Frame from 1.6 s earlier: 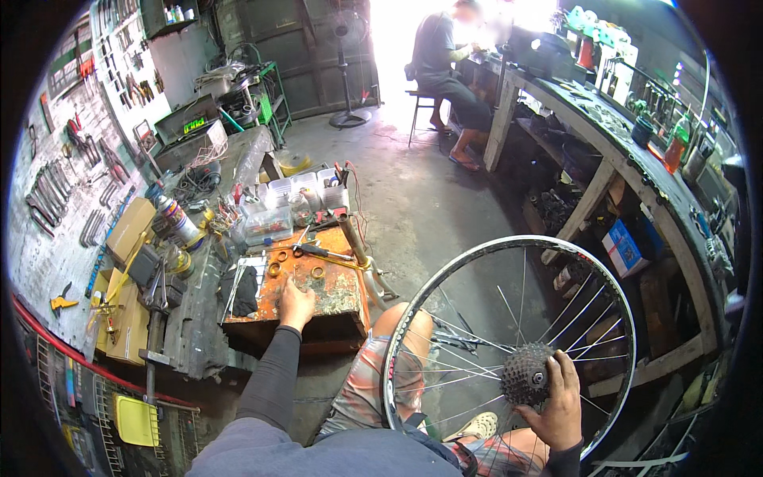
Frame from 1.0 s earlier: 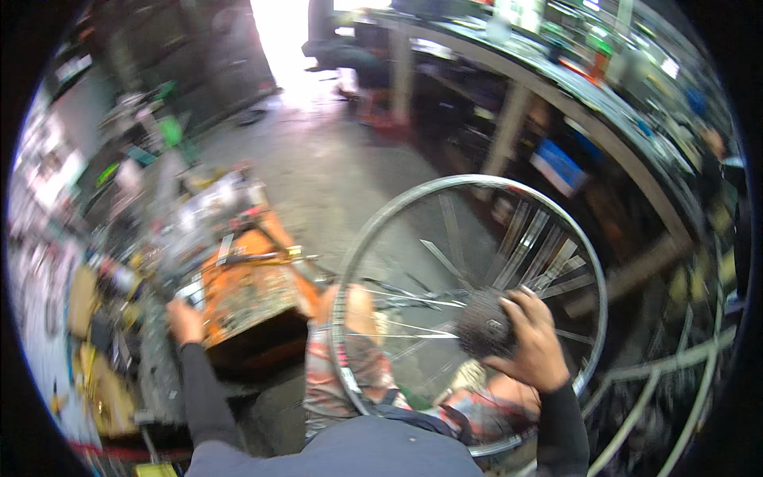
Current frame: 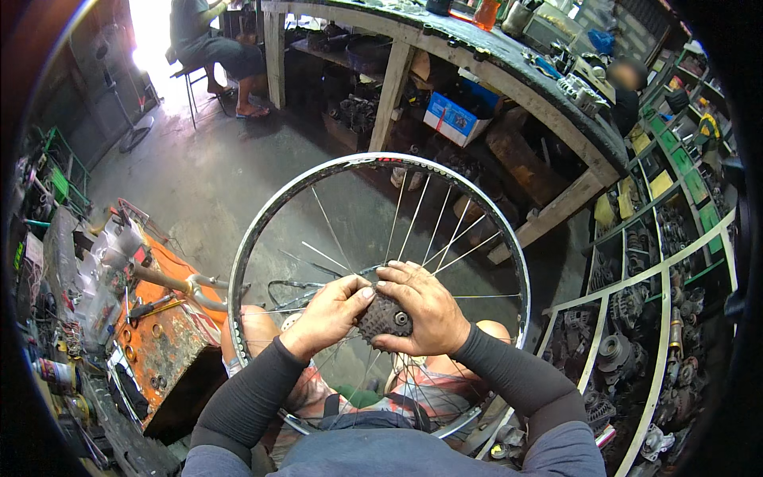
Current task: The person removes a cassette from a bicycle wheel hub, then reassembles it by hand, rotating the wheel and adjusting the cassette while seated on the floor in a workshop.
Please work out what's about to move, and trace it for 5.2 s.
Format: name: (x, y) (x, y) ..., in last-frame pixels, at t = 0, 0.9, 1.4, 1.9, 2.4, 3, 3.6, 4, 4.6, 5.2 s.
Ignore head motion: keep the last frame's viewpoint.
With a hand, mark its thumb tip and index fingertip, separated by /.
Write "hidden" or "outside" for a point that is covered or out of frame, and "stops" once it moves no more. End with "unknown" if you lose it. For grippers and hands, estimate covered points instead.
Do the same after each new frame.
spoked bicycle wheel: (379, 301) (386, 297) (400, 294) (390, 303) (383, 296) stops
grey sprocket cassette: (385, 315) (388, 314) (385, 313) (381, 294) (376, 285) (380, 287) (379, 292) stops
left hand: (371, 291)/(376, 297) (374, 285)/(374, 294) (381, 321)/(361, 280) (381, 318)/(383, 269) (383, 301)/(369, 258) (390, 306)/(361, 260) (390, 315)/(359, 267) (382, 320)/(365, 263) (383, 320)/(367, 265) unknown
right hand: (377, 339)/(379, 284) (379, 334)/(388, 277) (400, 345)/(423, 295) (395, 324)/(403, 286) (389, 318)/(395, 287) (393, 323)/(399, 295) stops

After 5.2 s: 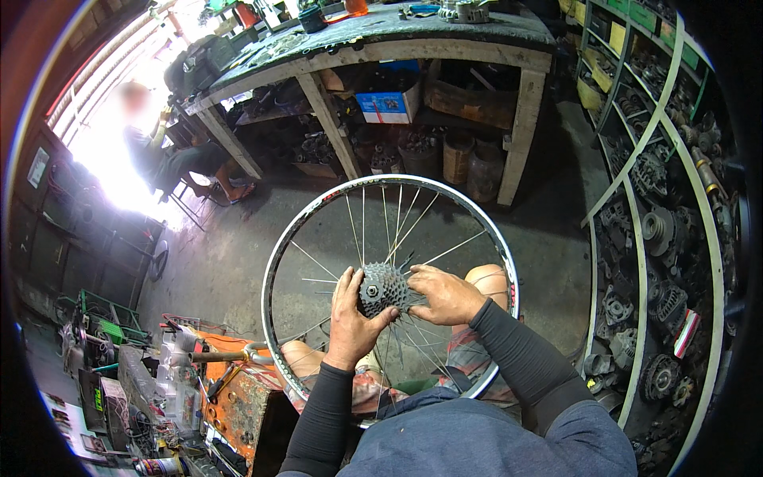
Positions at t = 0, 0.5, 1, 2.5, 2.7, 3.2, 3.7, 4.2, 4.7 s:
spoked bicycle wheel: (390, 289) (390, 290) (390, 289) (382, 294) (383, 292) (376, 295) (377, 294) (374, 296) (382, 298)
grey sprocket cassette: (381, 289) (381, 290) hidden (390, 289) (392, 286) (396, 281) (396, 280) (397, 285) (393, 293)
right hand: (412, 312)/(408, 284) (412, 311)/(409, 284) (412, 311)/(409, 285) (419, 311)/(415, 286) (420, 309)/(415, 282) (428, 304)/(421, 282) (430, 301)/(425, 280) (429, 305)/(420, 284) (423, 312)/(417, 285)

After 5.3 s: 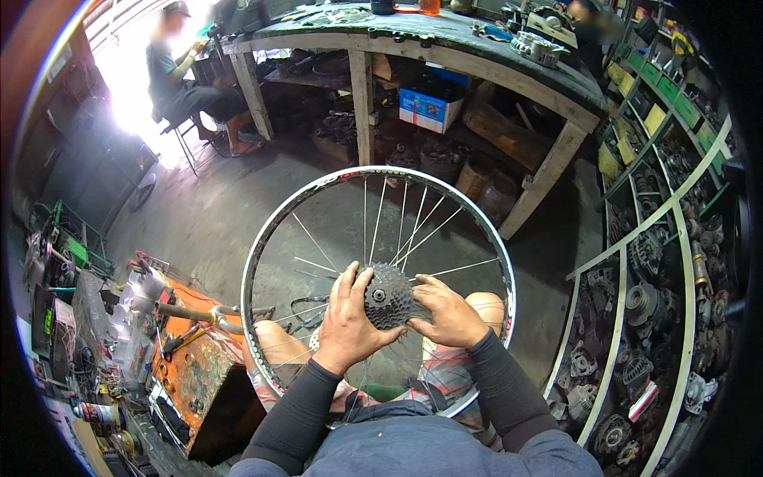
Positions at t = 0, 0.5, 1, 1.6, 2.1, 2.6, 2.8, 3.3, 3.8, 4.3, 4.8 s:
left hand: (398, 328)/(368, 268) (399, 328)/(366, 270) (382, 320)/(355, 266) (338, 288)/(343, 292) (344, 286)/(349, 286) (361, 289)/(368, 293) (357, 284)/(365, 289) (353, 278)/(357, 290) (352, 290)/(355, 299) (351, 292)/(351, 299) (353, 301)/(351, 306)
right hand: (410, 324)/(410, 296) (410, 324)/(410, 296) (408, 321)/(408, 270) (411, 324)/(413, 301) (413, 321)/(416, 297) (429, 321)/(429, 292) (430, 321)/(430, 293) (423, 322)/(425, 293) (416, 325)/(418, 296) (414, 325)/(418, 290) (421, 287)/(417, 287)

